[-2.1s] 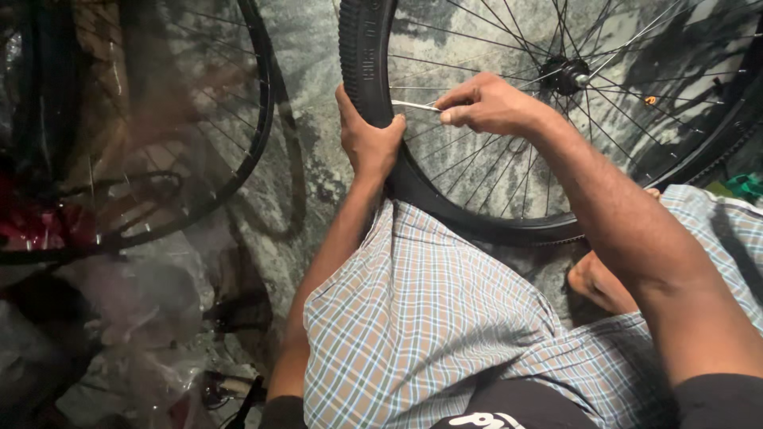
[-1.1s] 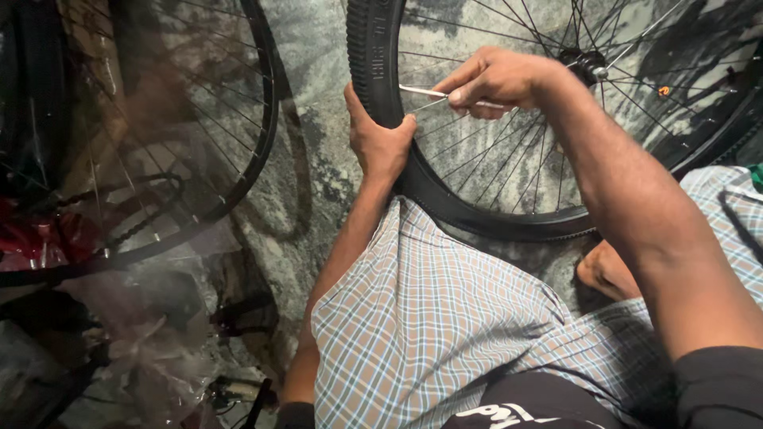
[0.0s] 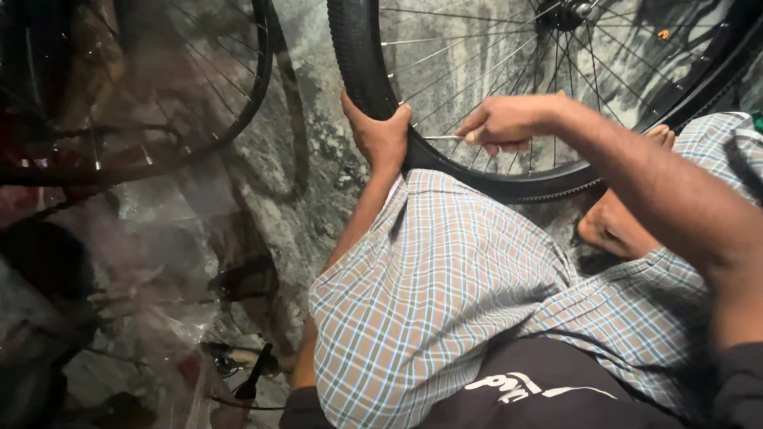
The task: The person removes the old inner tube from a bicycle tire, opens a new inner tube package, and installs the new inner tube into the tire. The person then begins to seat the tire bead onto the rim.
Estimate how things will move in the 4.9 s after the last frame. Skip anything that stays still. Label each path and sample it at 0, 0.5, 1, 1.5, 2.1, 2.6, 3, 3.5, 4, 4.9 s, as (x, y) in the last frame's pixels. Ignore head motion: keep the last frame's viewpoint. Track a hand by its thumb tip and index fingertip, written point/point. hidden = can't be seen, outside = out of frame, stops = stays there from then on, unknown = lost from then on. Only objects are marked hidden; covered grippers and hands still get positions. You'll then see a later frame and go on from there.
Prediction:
spoked bicycle wheel with black tire: (568, 12) (580, 1) (578, 4) (566, 37) (553, 43) (555, 48) (556, 47) (536, 36) (536, 40) (538, 47)
red-handled screwdriver: (459, 138) (465, 108) (426, 141) (485, 151) (516, 151) (503, 193) (480, 197) (448, 213) (482, 126) (471, 162)
left hand: (404, 105)/(342, 87) (410, 76)/(351, 46) (413, 81)/(359, 46) (417, 90)/(350, 74) (420, 97)/(356, 83) (427, 101)/(357, 84) (435, 127)/(387, 113) (402, 73)/(341, 55) (416, 104)/(361, 92) (420, 108)/(368, 92)
right hand: (471, 142)/(456, 137) (473, 112)/(459, 111) (416, 163)/(421, 156) (500, 170)/(491, 152) (532, 151)/(519, 156) (500, 210)/(500, 202) (466, 211)/(473, 203) (452, 224)/(443, 213) (491, 131)/(480, 125) (473, 171)/(472, 168)

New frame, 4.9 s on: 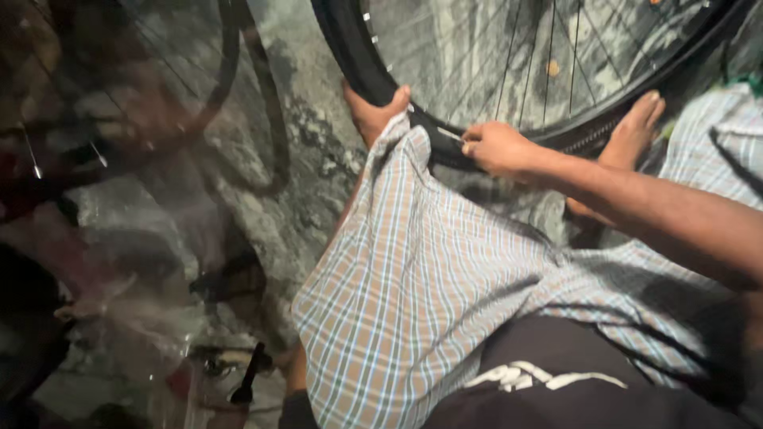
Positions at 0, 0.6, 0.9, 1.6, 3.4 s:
spoked bicycle wheel with black tire: (531, 12) outside (511, 10) outside outside
red-handled screwdriver: (464, 141) (458, 155) (446, 158) (475, 202) hidden
left hand: (407, 84)/(349, 68) (395, 80)/(365, 64) (393, 88)/(380, 74) (397, 90)/(376, 73) outside
right hand: (465, 150)/(464, 146) (457, 165)/(461, 150) (445, 180)/(449, 163) (493, 174)/(499, 137) unknown

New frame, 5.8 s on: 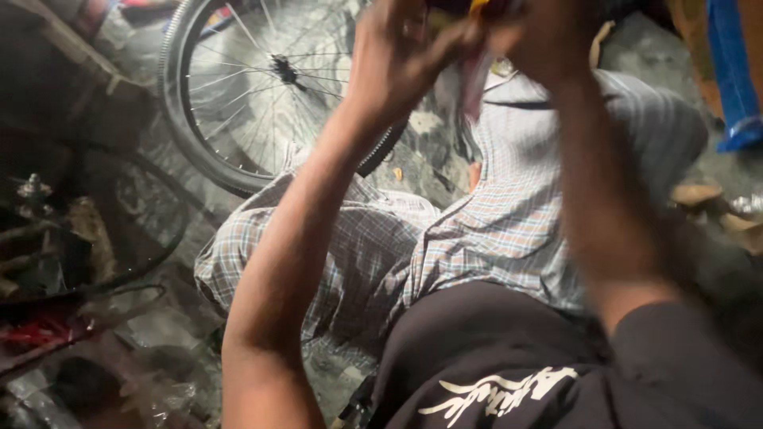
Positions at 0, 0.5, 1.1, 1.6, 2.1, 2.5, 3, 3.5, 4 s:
red and black Ranger tube package: (459, 42) (407, 128) (353, 126) (316, 158) (304, 143) (294, 140) (309, 134) (316, 126) (362, 169)
red and black Ranger tube package: (495, 30) (436, 98) (415, 92) stops
left hand: (464, 38)/(441, 10) (409, 92)/(402, 93) (277, 75)/(285, 68) (230, 102)/(239, 103) (277, 112)/(273, 110) (260, 110)/(264, 101) (280, 109)/(285, 88) (308, 118)/(300, 83) (342, 127)/(344, 141)
right hand: (446, 52)/outside (428, 91)/(456, 55) (334, 138)/(326, 95) (316, 178)/(298, 168) (320, 184)/(314, 112) (316, 181)/(318, 123) (309, 115)/(312, 98) (319, 120)/(311, 100) (355, 138)/(351, 121)

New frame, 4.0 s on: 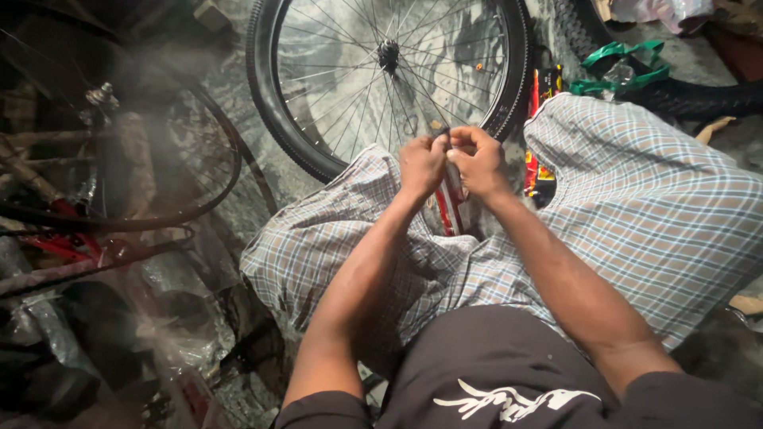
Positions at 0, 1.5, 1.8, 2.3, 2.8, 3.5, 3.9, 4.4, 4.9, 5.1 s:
red and black Ranger tube package: (447, 185) (442, 118) (438, 127) (449, 139) (454, 137) (454, 141) (455, 129) (468, 155) (503, 118) (493, 123)
left hand: (442, 137)/(436, 150) (425, 107)/(423, 106) (425, 116)/(428, 119) (439, 118)/(439, 125) (445, 136)/(449, 114) (446, 124)/(451, 117) (447, 121)/(449, 109) (467, 130)/(456, 129) (465, 149)/(456, 139) (474, 144)/(465, 107)
right hand: (452, 152)/(454, 134) (434, 124)/(452, 90) (436, 134)/(436, 112) (445, 130)/(455, 121) (458, 126)/(459, 104) (463, 110)/(463, 108) (466, 105)/(461, 109) (472, 106)/(468, 114) (565, 70)/(545, 72) (520, 78)/(506, 92)

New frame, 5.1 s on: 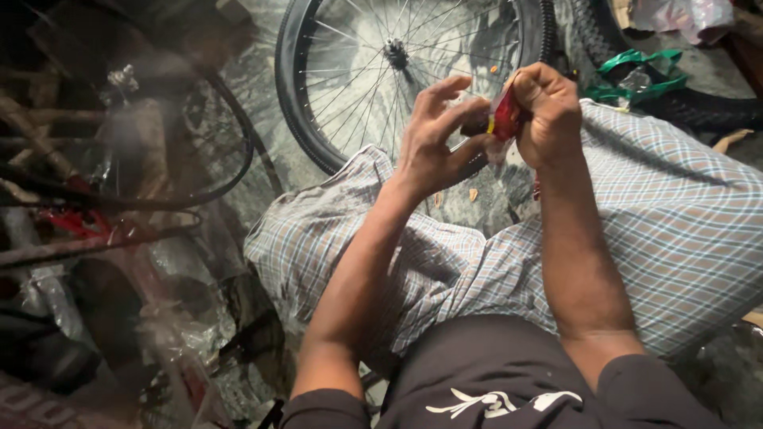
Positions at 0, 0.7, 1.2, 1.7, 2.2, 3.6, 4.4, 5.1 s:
red and black Ranger tube package: (503, 122) (486, 131) (485, 138) (501, 135) (471, 175) (485, 127) (407, 109) (519, 153)
left hand: (483, 141)/(475, 103) (485, 146)/(465, 127) (480, 151)/(460, 141) (491, 168)/(484, 157) (474, 154)/(468, 147) (483, 163)/(446, 93) (362, 97)/(381, 84) (458, 116)/(468, 87)
right hand: (531, 77)/(517, 92) (503, 96)/(497, 109) (495, 103)/(492, 115) (515, 84)/(509, 100) (467, 120)/(462, 120) (521, 86)/(513, 94) (478, 112)/(466, 141) (533, 124)/(555, 162)

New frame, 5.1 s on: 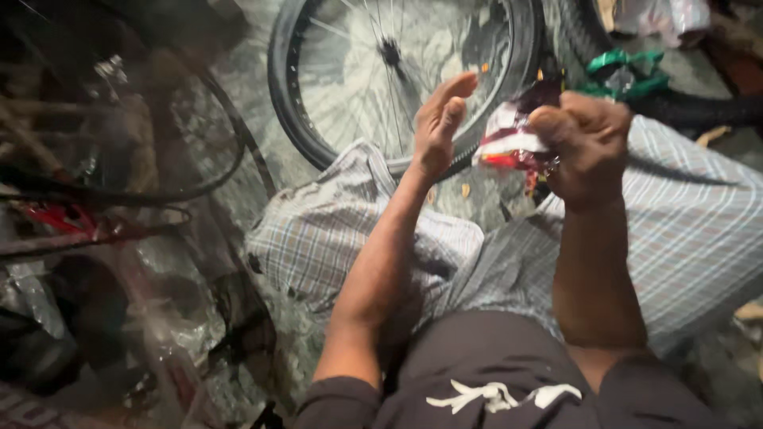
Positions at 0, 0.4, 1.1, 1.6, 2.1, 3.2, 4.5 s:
red and black Ranger tube package: (519, 137) (481, 113) (311, 85) (435, 144) (430, 155) (449, 156) (442, 143)
folded black inner tube: hidden hidden (472, 92) (451, 62) (428, 97) (474, 121) (424, 95)
left hand: (456, 102)/(466, 75) (472, 108)/(470, 86) (238, 82)/(223, 70) (447, 85)/(455, 86) (433, 91)/(435, 92) (478, 110)/(473, 98) (404, 88)/(419, 81)
right hand: (534, 107)/(553, 146) (521, 94)/(513, 93) (502, 129)/(513, 95) (455, 138)/(462, 104) (470, 113)/(463, 96) (509, 80)/(497, 59) (473, 103)/(462, 92)

